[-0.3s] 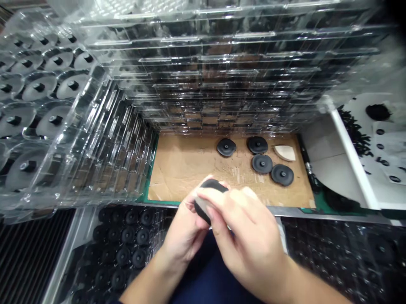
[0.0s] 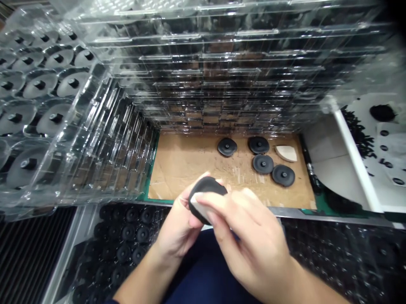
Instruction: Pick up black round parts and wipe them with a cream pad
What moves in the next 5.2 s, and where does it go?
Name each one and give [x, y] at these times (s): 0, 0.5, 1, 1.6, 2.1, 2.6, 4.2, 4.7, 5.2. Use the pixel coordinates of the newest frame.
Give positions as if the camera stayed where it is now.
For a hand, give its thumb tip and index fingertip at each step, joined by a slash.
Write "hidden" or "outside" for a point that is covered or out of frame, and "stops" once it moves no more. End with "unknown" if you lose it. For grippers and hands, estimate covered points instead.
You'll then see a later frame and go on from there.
black round part with central stud: [207, 198] [205, 199] [196, 194] [193, 193] [195, 189] [190, 186] hidden [209, 222] [201, 216]
cream wedge-shaped pad: [203, 210] [251, 212] [212, 202] [233, 183] [214, 189] [212, 185] hidden [211, 198] [218, 197]
left hand: [199, 222]/[208, 179] [208, 214]/[205, 175] [203, 208]/[191, 174] [195, 202]/[190, 171] [201, 203]/[188, 171] [191, 196]/[186, 170] unknown
right hand: [222, 219]/[203, 207] [250, 209]/[240, 199] [219, 216]/[202, 204] [235, 186]/[226, 181] [218, 210]/[202, 197] [221, 195]/[209, 187] [201, 220]/[181, 206] [209, 201]/[189, 203] [202, 192]/[182, 197]

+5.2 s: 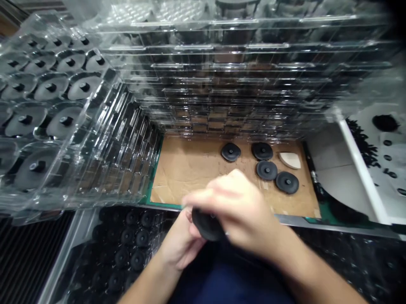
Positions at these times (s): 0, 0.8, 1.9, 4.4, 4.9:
black round part with central stud: [207, 223] [186, 240] outside hidden hidden
cream wedge-shaped pad: [223, 203] [226, 201] [229, 192] stops
left hand: [206, 230]/[217, 201] [176, 256]/[196, 209] outside unknown
right hand: [210, 199]/[190, 203] [227, 201]/[221, 193] unknown

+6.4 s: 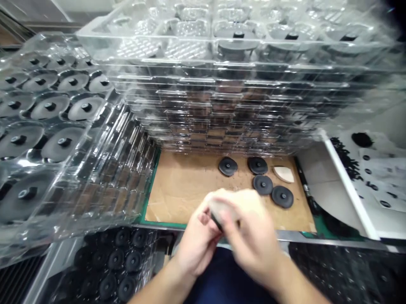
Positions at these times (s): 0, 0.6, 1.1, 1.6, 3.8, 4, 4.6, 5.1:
black round part with central stud: [216, 220] [237, 229] [236, 219] [232, 220] hidden [246, 244] [234, 228] [230, 224]
cream wedge-shaped pad: [220, 209] [246, 203] [283, 235] [260, 239] hidden [256, 215] [244, 211] [243, 210]
left hand: [212, 214]/[217, 191] [247, 232]/[239, 204] [238, 232]/[228, 193] [239, 227]/[227, 196] unknown
right hand: [236, 216]/[224, 200] [250, 227]/[233, 212] [273, 232]/[262, 220] [264, 240]/[248, 229] [263, 230]/[234, 229] [262, 222]/[238, 218] [240, 217]/[237, 204] [238, 218]/[232, 219]

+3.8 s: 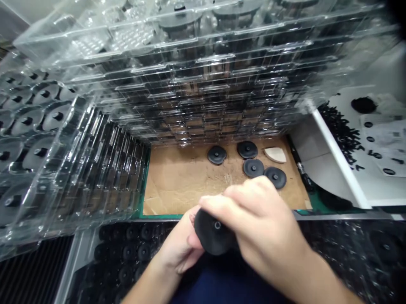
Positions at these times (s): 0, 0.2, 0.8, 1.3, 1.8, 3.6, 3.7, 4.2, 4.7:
black round part with central stud: hidden [216, 226] [207, 212] [202, 210] [203, 212] [206, 226] [204, 227] [204, 223] [204, 220]
cream wedge-shaped pad: hidden [209, 197] [233, 196] [222, 195] [195, 193] [199, 206] [211, 200] [217, 210] [215, 217]
right hand: [217, 211]/[198, 214] [221, 204]/[199, 203] [230, 202]/[227, 190] [224, 204]/[221, 205] [207, 203]/[190, 194] [221, 210]/[195, 220] [226, 202]/[208, 200] [236, 218]/[219, 211] [227, 224]/[206, 218]

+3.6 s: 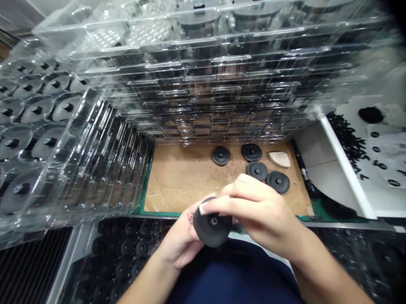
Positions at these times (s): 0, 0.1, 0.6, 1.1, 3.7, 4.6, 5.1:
black round part with central stud: [213, 224] [210, 225] [210, 221] [211, 218] hidden [195, 203] [202, 206]
cream wedge-shaped pad: [207, 203] [218, 199] [226, 209] [222, 216] hidden [226, 206] [207, 228]
right hand: [229, 209]/[202, 217] [233, 201]/[215, 199] [244, 218]/[228, 210] [234, 224]/[212, 217] [223, 210]/[201, 212] [229, 198]/[224, 198] [203, 224]/[187, 225]

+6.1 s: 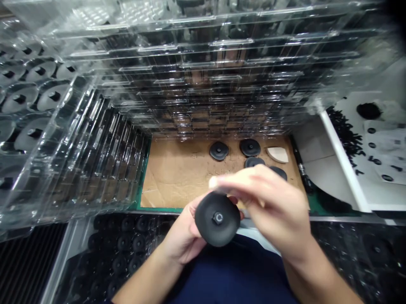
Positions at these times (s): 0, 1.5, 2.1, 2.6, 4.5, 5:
black round part with central stud: [218, 219] [198, 205] [208, 208] hidden [206, 204] [215, 208]
cream wedge-shaped pad: [219, 185] [244, 242] [205, 204] [211, 210] [211, 226] [226, 198]
left hand: [222, 229]/[225, 198] [193, 214]/[199, 181] [214, 209]/[212, 182] unknown
right hand: [239, 193]/[215, 191] [238, 223]/[225, 220] [210, 209]/[192, 203] [231, 202]/[207, 208] [213, 220]/[195, 214] [235, 206]/[217, 199]

